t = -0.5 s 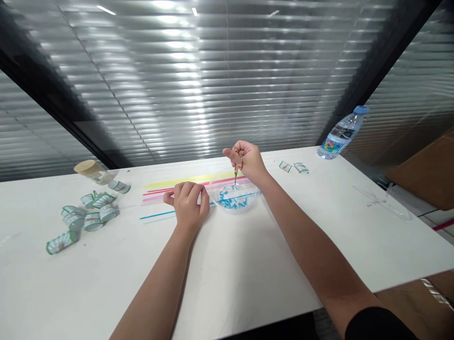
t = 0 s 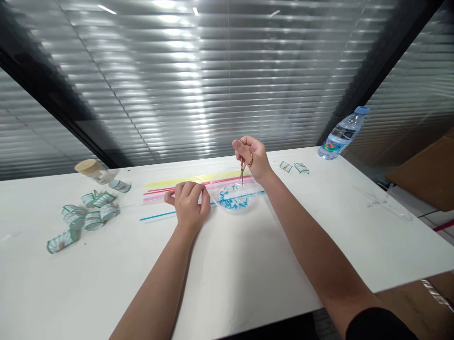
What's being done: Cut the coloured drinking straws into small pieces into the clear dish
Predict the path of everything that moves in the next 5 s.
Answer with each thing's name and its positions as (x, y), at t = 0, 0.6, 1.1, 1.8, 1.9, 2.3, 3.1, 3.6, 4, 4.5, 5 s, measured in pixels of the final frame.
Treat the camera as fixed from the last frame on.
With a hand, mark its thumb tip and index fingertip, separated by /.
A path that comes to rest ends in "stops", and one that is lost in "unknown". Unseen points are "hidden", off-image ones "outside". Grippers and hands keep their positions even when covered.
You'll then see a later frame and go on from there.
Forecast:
small gold scissors: (243, 164) (236, 166) stops
left hand: (202, 190)/(205, 192) (203, 190)/(206, 193) (203, 190)/(206, 193) (204, 190)/(207, 193) (204, 191)/(207, 193) (204, 191)/(207, 194) (205, 191)/(207, 194) (205, 190)/(207, 194) (205, 191)/(208, 194) (205, 190)/(208, 193) (212, 198)/(215, 190)
right hand: (231, 141)/(243, 152) (227, 144)/(237, 155) (223, 144)/(239, 156) (218, 150)/(237, 160) (218, 150)/(237, 160) (221, 146)/(239, 158) (224, 145)/(236, 157) (224, 146)/(236, 157) (223, 146)/(236, 157) (221, 146)/(235, 158) (225, 144)/(239, 156)

